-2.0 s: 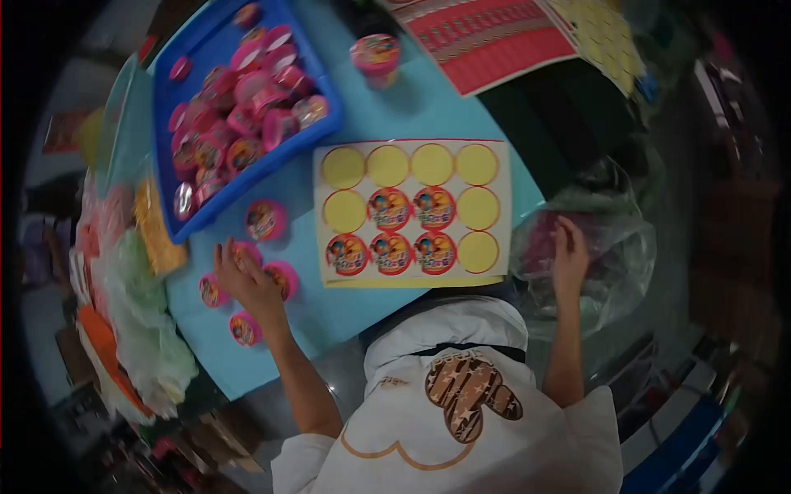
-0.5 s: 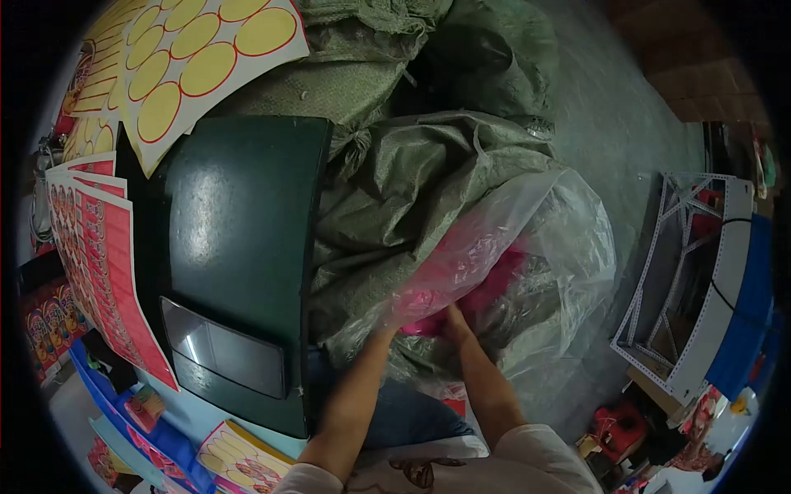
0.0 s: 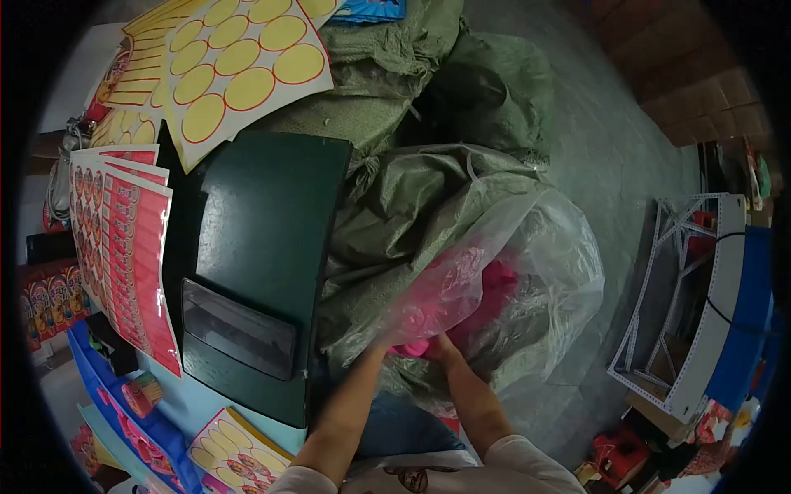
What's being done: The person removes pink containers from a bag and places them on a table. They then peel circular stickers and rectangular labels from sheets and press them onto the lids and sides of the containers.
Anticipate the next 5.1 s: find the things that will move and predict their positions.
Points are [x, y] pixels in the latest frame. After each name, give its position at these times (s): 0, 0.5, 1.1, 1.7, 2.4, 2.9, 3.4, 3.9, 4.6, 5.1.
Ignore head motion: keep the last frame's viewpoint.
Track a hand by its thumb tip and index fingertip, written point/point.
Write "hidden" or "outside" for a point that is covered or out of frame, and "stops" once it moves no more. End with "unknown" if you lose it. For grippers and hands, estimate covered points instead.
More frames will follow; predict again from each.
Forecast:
round sticker sheet: [241, 457] [241, 457] [241, 457] [241, 457] [241, 457] [241, 457] [241, 457] [241, 457] [245, 468] [266, 448]
pink round container: hidden hidden hidden [222, 446] [222, 446] [222, 446] [222, 446] [214, 447] outside outside
pink round container: hidden hidden hidden hidden hidden hidden hidden [415, 429] [220, 474] [220, 474]
pink round container: hidden hidden hidden [197, 429] [200, 455] stops
pink round container: hidden hidden [443, 373] [198, 459] [199, 459] [199, 459] [199, 459] [192, 458] outside outside
pink round container: hidden hidden hidden [211, 454] [216, 463] [216, 463] [216, 463] [211, 454] outside outside
left hand: [408, 325]/[404, 312] [428, 327]/[413, 315] [522, 420]/[515, 390] [211, 462]/[177, 456] [259, 470]/[250, 460] [260, 462]/[257, 455] [258, 474]/[256, 468] [226, 463]/[200, 459] outside outside
right hand: [431, 317]/[412, 318] [427, 324]/[412, 321] [492, 377]/[467, 359] [221, 465]/[201, 448] [420, 322]/[424, 310] [409, 320]/[413, 306] [429, 325]/[434, 311] [379, 451]/[382, 433] [194, 458]/[178, 433] outside/[318, 486]

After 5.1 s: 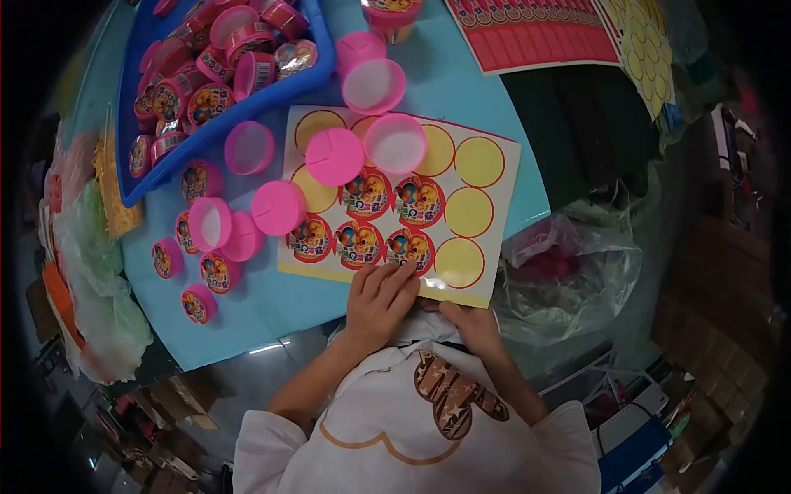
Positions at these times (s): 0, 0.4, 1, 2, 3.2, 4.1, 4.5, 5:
round sticker sheet: [393, 201] [403, 204] [406, 209] [405, 211] [376, 216] stops
round cartoon sticker: [409, 251] [424, 255] [425, 257] [421, 260] [386, 283] [372, 283] [352, 334] [374, 330]
pink round container: [279, 207] [279, 207] [279, 207] [279, 207] [279, 207] [296, 244] [314, 303] [318, 319]
left hand: [411, 293]/[414, 278] [421, 292]/[420, 269] [422, 287]/[422, 275] [418, 283]/[421, 273] [348, 308]/[342, 304] [301, 258]/[262, 236] [301, 323]/[284, 258] [305, 347]/[305, 289]
right hand: [444, 301]/[439, 282] [441, 288]/[439, 271] [431, 291]/[432, 272] [429, 296]/[429, 277] [454, 283]/[448, 268] [373, 282]/[367, 251] [354, 328]/[349, 254] [377, 330]/[386, 248]

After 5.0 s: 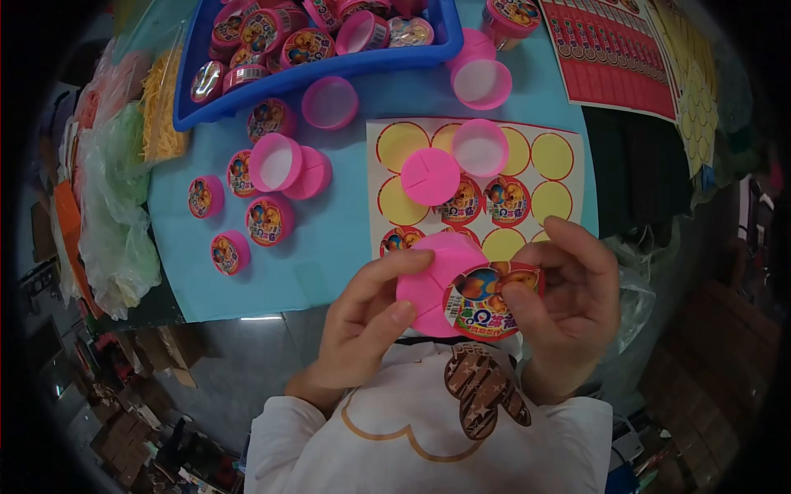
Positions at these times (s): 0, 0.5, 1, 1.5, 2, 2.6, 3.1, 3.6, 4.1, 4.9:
round cartoon sticker: [491, 301] [489, 304] [489, 313] [471, 312] [474, 310] [475, 306] [471, 305] [477, 306] [475, 305] [413, 273]
pink round container: [441, 280] [443, 252] [458, 264] [453, 270] [458, 270] [463, 273] [463, 272] [468, 273] [471, 271] [417, 258]
left hand: [408, 311]/[423, 250] [429, 314]/[433, 300] [408, 302]/[425, 238] [417, 337]/[444, 254] [423, 338]/[449, 254] [426, 344]/[454, 254] [431, 342]/[452, 252] [436, 339]/[453, 254] [440, 329]/[440, 238] [391, 282]/[376, 232]
right hand: [503, 300]/[544, 222] [499, 303]/[557, 217] [495, 304]/[575, 188] [469, 312]/[532, 194] [466, 309]/[537, 186] [473, 308]/[552, 192] [478, 309]/[550, 206] [489, 300]/[556, 211] [494, 291]/[550, 221] [486, 218]/[500, 179]

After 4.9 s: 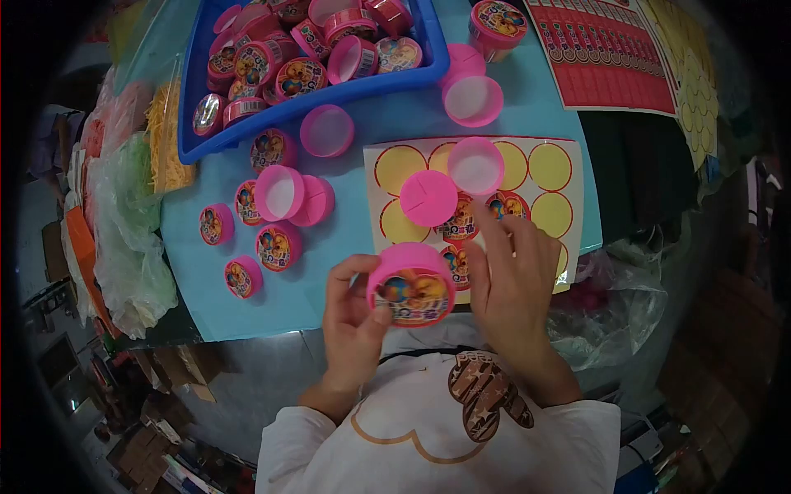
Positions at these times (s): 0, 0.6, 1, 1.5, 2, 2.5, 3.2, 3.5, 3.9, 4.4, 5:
round cartoon sticker: [412, 296] [335, 254] stops
round cartoon sticker: [456, 266] [466, 262] [468, 260] [468, 257] [465, 262] [465, 259] [386, 220] [481, 291] [519, 268] [506, 293] [503, 331]
pink round container: [412, 285] [339, 253] stops
pink round container: [429, 198] [429, 198] [429, 198] [429, 198] [429, 198] [429, 198] [429, 198] [429, 198] [422, 198] [456, 268] [483, 300]
left hand: [389, 308]/[374, 261] [451, 298]/[454, 280] [462, 293]/[463, 278] [470, 290]/[470, 274] [462, 287]/[466, 276] [463, 280]/[461, 272] [394, 250]/[391, 242] [457, 316]/[462, 313] [425, 216]/[398, 179] [448, 292]/[435, 243] [442, 350]/[465, 293]
right hand: [480, 240]/[491, 202] [493, 308]/[486, 297] [497, 298]/[490, 296] [482, 288]/[473, 298] [474, 292]/[471, 298] [476, 296]/[471, 304] [497, 277]/[497, 264] [513, 296]/[502, 280] [532, 273]/[542, 259] [517, 297]/[530, 263] [506, 339]/[553, 275]

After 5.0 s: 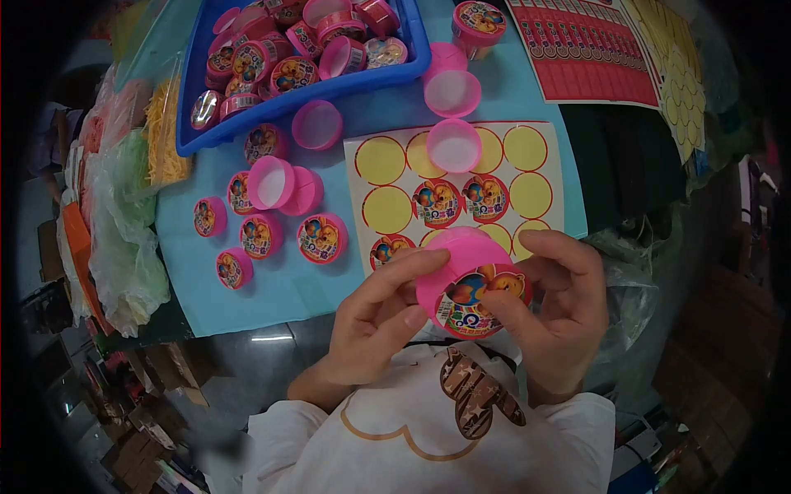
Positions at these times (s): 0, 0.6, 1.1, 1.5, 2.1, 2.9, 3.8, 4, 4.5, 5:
round sticker sheet: [460, 201] [460, 201] [460, 201] [460, 201] [460, 201] [460, 201] [471, 223] [472, 225] [473, 226] [479, 228]
round cartoon sticker: [482, 300] [472, 297] [475, 292] [475, 294] [489, 286] [422, 174] [461, 190] stops
round cartoon sticker: [484, 198] [484, 198] [484, 198] [484, 198] [484, 198] [484, 198] [497, 227] [497, 229] [498, 228] [395, 241]
pink round container: [462, 272] [460, 270] [460, 270] [461, 272] [465, 273] [368, 184] [380, 193] stops
left hand: [420, 316]/[441, 257] [420, 330]/[448, 260] [424, 332]/[452, 257] [428, 335]/[448, 257] [432, 327]/[437, 253] [366, 180]/[357, 156] [503, 259]/[504, 236] [507, 258]/[507, 239] [499, 251]/[501, 243] [393, 221]/[398, 215]
right hand: [484, 304]/[526, 235] [471, 321]/[520, 237] [473, 313]/[530, 225] [474, 314]/[527, 231] [462, 302]/[496, 245] [514, 296]/[517, 297] [537, 264]/[529, 243] [527, 265]/[528, 245] [530, 265]/[528, 244] [578, 256]/[581, 247]

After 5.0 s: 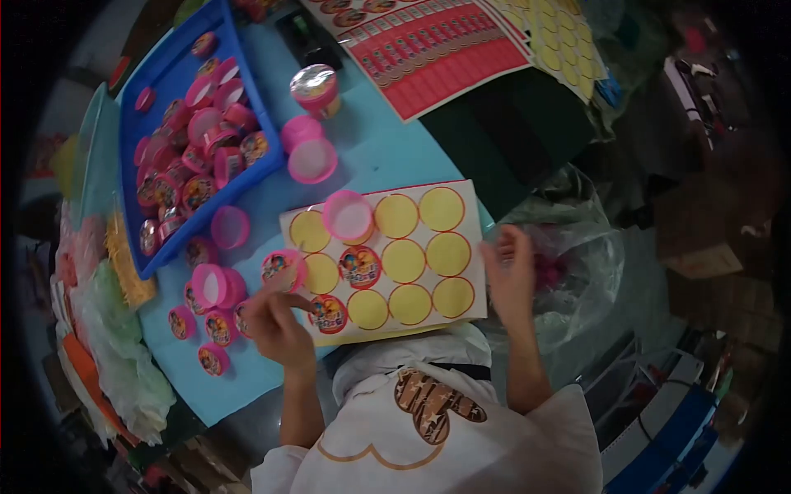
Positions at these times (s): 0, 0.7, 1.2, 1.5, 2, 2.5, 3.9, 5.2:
round cartoon sticker: [292, 304] [447, 245] [378, 322] [368, 327] [368, 331] [360, 340] [340, 340] [310, 259]
pink round container: [349, 216] [351, 256] [333, 299] [317, 297] [302, 304] [297, 316] [297, 335] [289, 261]
left hand: [280, 290]/[283, 285] [330, 260]/[341, 260] [318, 316]/[333, 290] [320, 326]/[322, 298] [335, 361]/[330, 334] [324, 367]/[322, 350] [322, 376]/[311, 288] [285, 260]/[283, 238]
right hand: [477, 250]/[483, 239] [459, 242]/[461, 222] [384, 301]/[381, 273] [374, 309]/[367, 283] [381, 321]/[366, 288] [373, 325]/[363, 294] [345, 331]/[302, 298] [387, 236]/[386, 213]

